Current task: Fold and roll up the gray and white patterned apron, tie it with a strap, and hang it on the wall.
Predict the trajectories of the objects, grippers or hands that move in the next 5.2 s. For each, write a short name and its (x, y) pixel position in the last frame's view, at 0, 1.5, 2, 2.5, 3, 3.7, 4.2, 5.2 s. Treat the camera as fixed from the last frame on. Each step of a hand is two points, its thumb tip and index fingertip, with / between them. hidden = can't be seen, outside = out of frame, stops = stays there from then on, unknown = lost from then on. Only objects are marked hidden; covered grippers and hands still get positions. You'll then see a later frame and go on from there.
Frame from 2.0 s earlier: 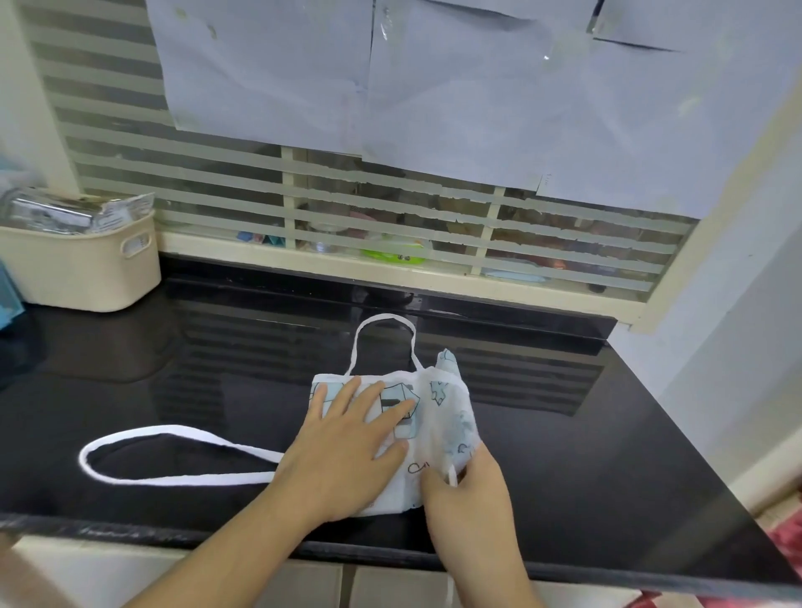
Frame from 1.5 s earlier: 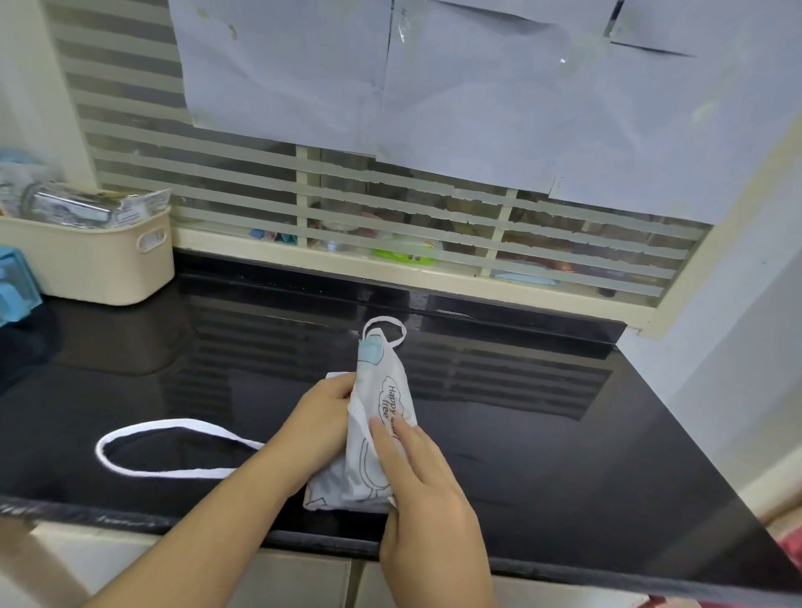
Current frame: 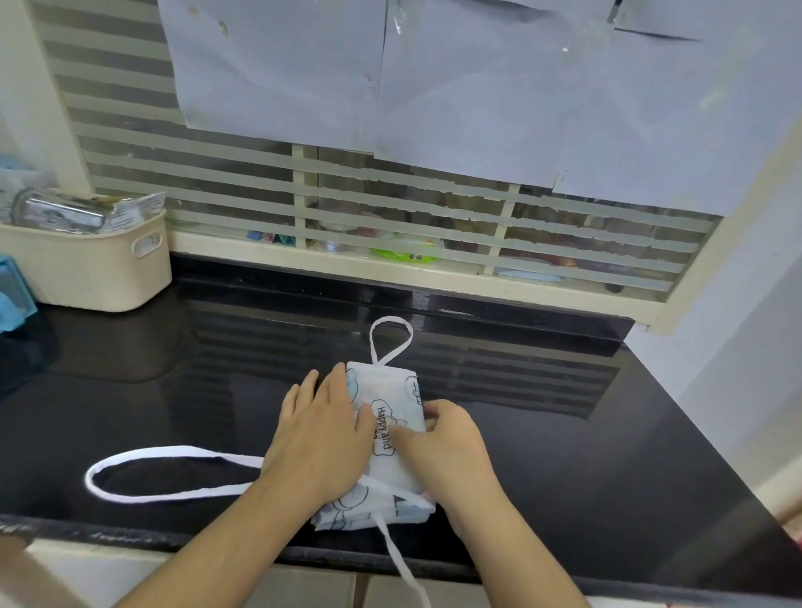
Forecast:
gray and white patterned apron: (376, 445) (430, 362) (435, 350) (450, 366) (470, 351) (434, 371) (434, 372) (426, 347)
left hand: (362, 400)/(336, 360) (416, 343)/(423, 338) (417, 345)/(427, 333) (421, 347)/(433, 334) (410, 330)/(411, 384) (425, 333)/(448, 351) (406, 325)/(438, 343) (433, 357)/(430, 330)
right hand: (397, 428)/(400, 417) (445, 352)/(436, 342) (457, 350)/(441, 330) (466, 365)/(465, 351) (488, 354)/(497, 344) (466, 373)/(451, 362) (465, 372)/(450, 359) (446, 357)/(442, 354)

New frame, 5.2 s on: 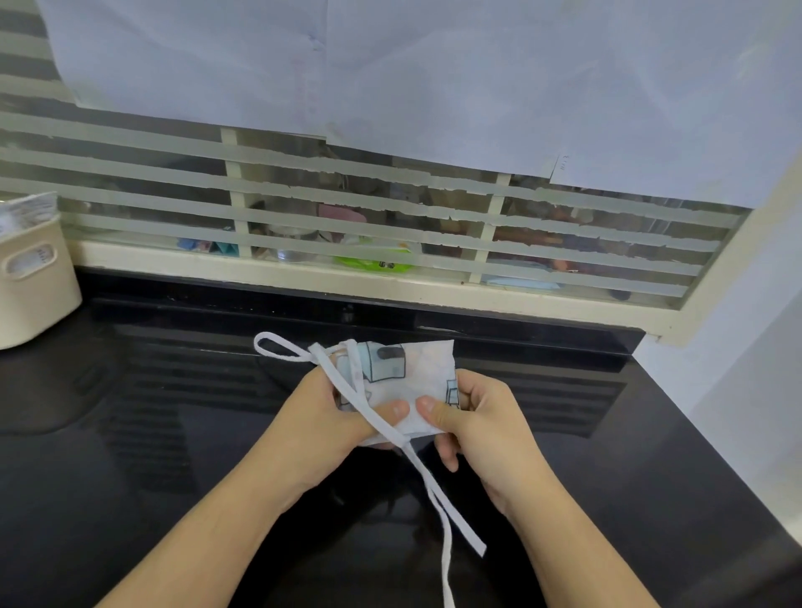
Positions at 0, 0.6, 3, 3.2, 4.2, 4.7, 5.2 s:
gray and white patterned apron: (396, 390) (358, 351) (357, 363) (354, 360) (414, 435) (399, 410) (342, 341)
left hand: (403, 406)/(400, 368) (355, 359)/(353, 334) unknown
right hand: (423, 399)/(417, 396) (409, 401)/(400, 431) (347, 428)/(362, 419) (370, 432)/(374, 440) (470, 357)/(450, 348) (468, 350)/(447, 358) (394, 390)/(390, 407)

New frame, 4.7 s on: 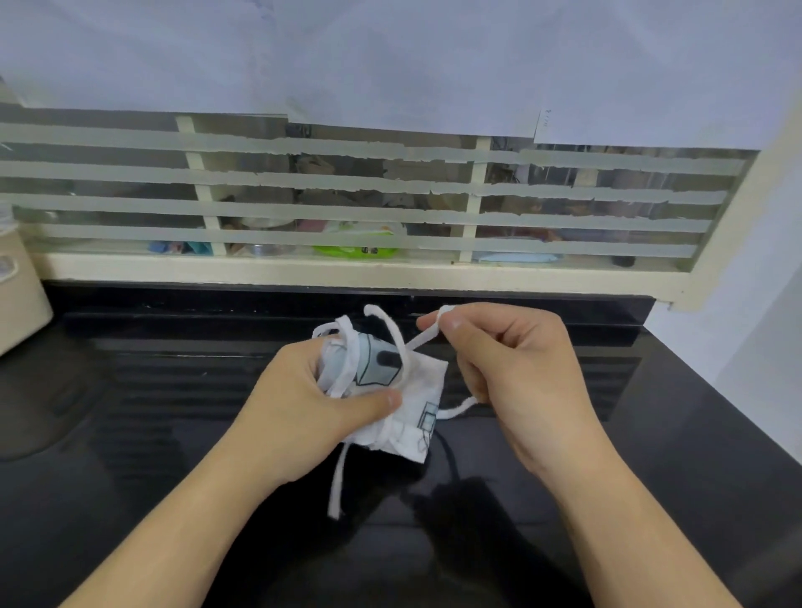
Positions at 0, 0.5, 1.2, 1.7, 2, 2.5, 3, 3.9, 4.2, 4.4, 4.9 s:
gray and white patterned apron: (382, 395) (313, 324) (390, 436) (394, 428) (394, 429) (349, 427) (338, 435) (357, 489) (356, 462) (364, 449) (366, 443)
left hand: (395, 397)/(394, 374) (317, 318)/(318, 304) (400, 429)/(408, 404) (413, 419)/(357, 334) (403, 407)/(399, 386) (371, 363)/(375, 368) (355, 362)/(364, 371) (411, 406)/(402, 433) (389, 372)/(395, 392) (382, 363)/(394, 375) (382, 364)/(392, 364)
right hand: (454, 322)/(430, 331) (376, 374)/(371, 392) (416, 359)/(450, 391) (400, 395)/(421, 402) (399, 394)/(407, 403) (367, 407)/(382, 405) (376, 403)/(372, 412) (414, 352)/(393, 364) (423, 342)/(407, 354) (412, 361)/(408, 377) (388, 384)/(391, 386)

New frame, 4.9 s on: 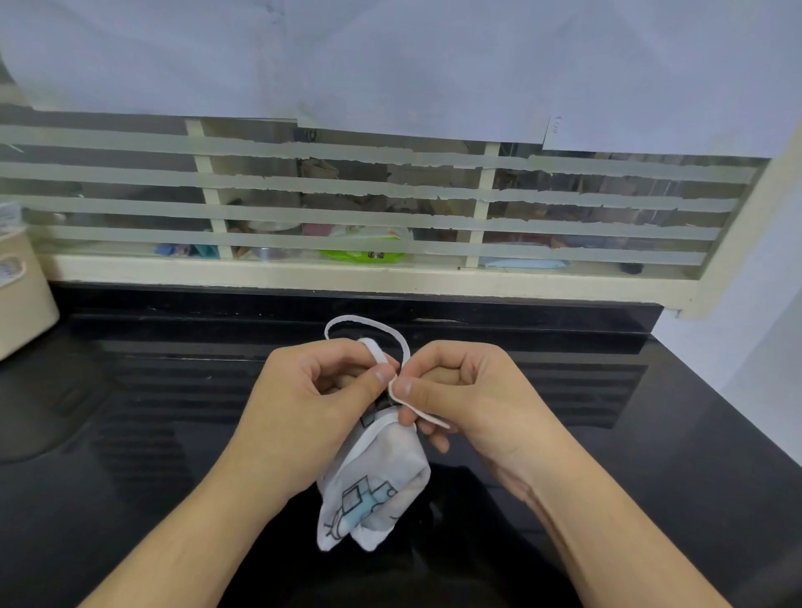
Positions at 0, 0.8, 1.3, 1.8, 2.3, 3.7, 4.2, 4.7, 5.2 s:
gray and white patterned apron: (373, 451) (391, 458) (382, 435) (393, 431) (374, 425) (378, 424) (374, 432) (388, 453) (392, 453)
left hand: (390, 371)/(400, 371) (400, 411)/(397, 347) (387, 384)/(382, 363) (402, 391)/(407, 390) (336, 323)/(365, 363) (369, 369)/(385, 335) (358, 359)/(377, 352) (389, 388)/(410, 395) (412, 407)/(422, 409)
right hand: (396, 391)/(398, 393) (408, 390)/(400, 383) (404, 382)/(399, 390) (417, 369)/(407, 396) (416, 359)/(408, 380) (414, 371)/(409, 366) (429, 359)/(415, 378) (426, 345)/(418, 377) (443, 351)/(421, 301)

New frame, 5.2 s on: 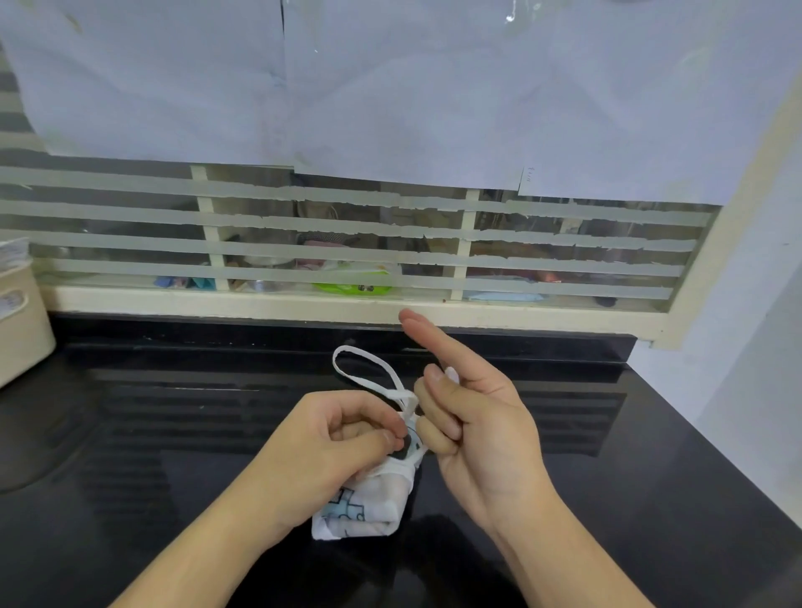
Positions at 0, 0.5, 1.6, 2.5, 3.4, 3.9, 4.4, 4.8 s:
gray and white patterned apron: (376, 483) (375, 483) (371, 467) (364, 468) (378, 497) (362, 474) (356, 475) (376, 468)
left hand: (395, 438)/(405, 440) (375, 431)/(395, 427) (394, 415)/(402, 403) (369, 398)/(367, 419) (405, 448)/(399, 479) (379, 407)/(385, 444) (375, 417)/(383, 393) (376, 448)/(388, 398)
right hand: (425, 384)/(404, 338) (426, 388)/(392, 358) (404, 415)/(396, 444) (409, 429)/(411, 440) (389, 400)/(387, 397) (390, 415)/(390, 412) (381, 434)/(373, 411) (393, 426)/(383, 420)

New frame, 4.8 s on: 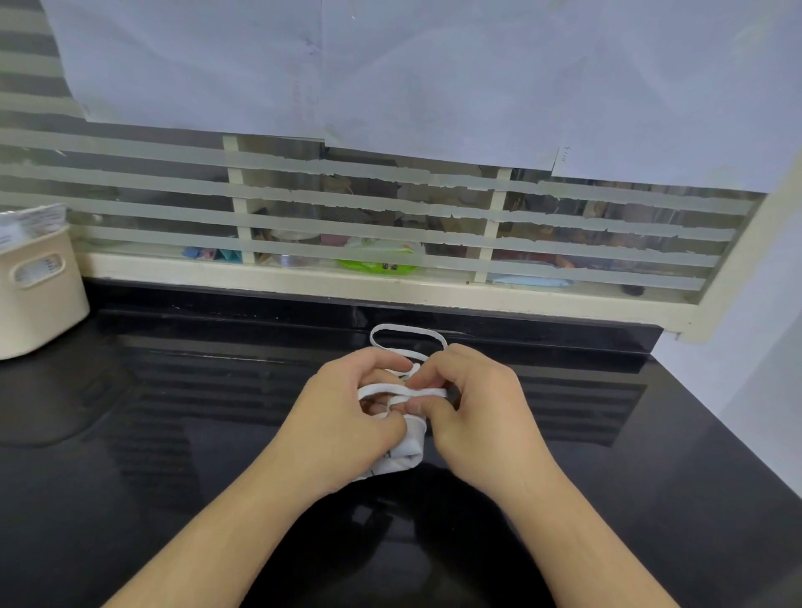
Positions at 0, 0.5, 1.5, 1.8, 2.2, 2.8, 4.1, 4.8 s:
gray and white patterned apron: (401, 439) (403, 423) (412, 440) (405, 435) (402, 430) (405, 428) outside hidden
left hand: (401, 420)/(414, 372) (403, 391)/(412, 394) (434, 408)/(420, 401) (401, 397)/(394, 409) (356, 411)/(375, 413) (378, 400)/(376, 410) (433, 426)/(482, 445) unknown
right hand: (418, 400)/(409, 393) (425, 389)/(415, 389) (425, 395)/(419, 412) (413, 392)/(414, 408) (431, 397)/(445, 417) (445, 398)/(445, 413) (415, 576)/(410, 491) unknown

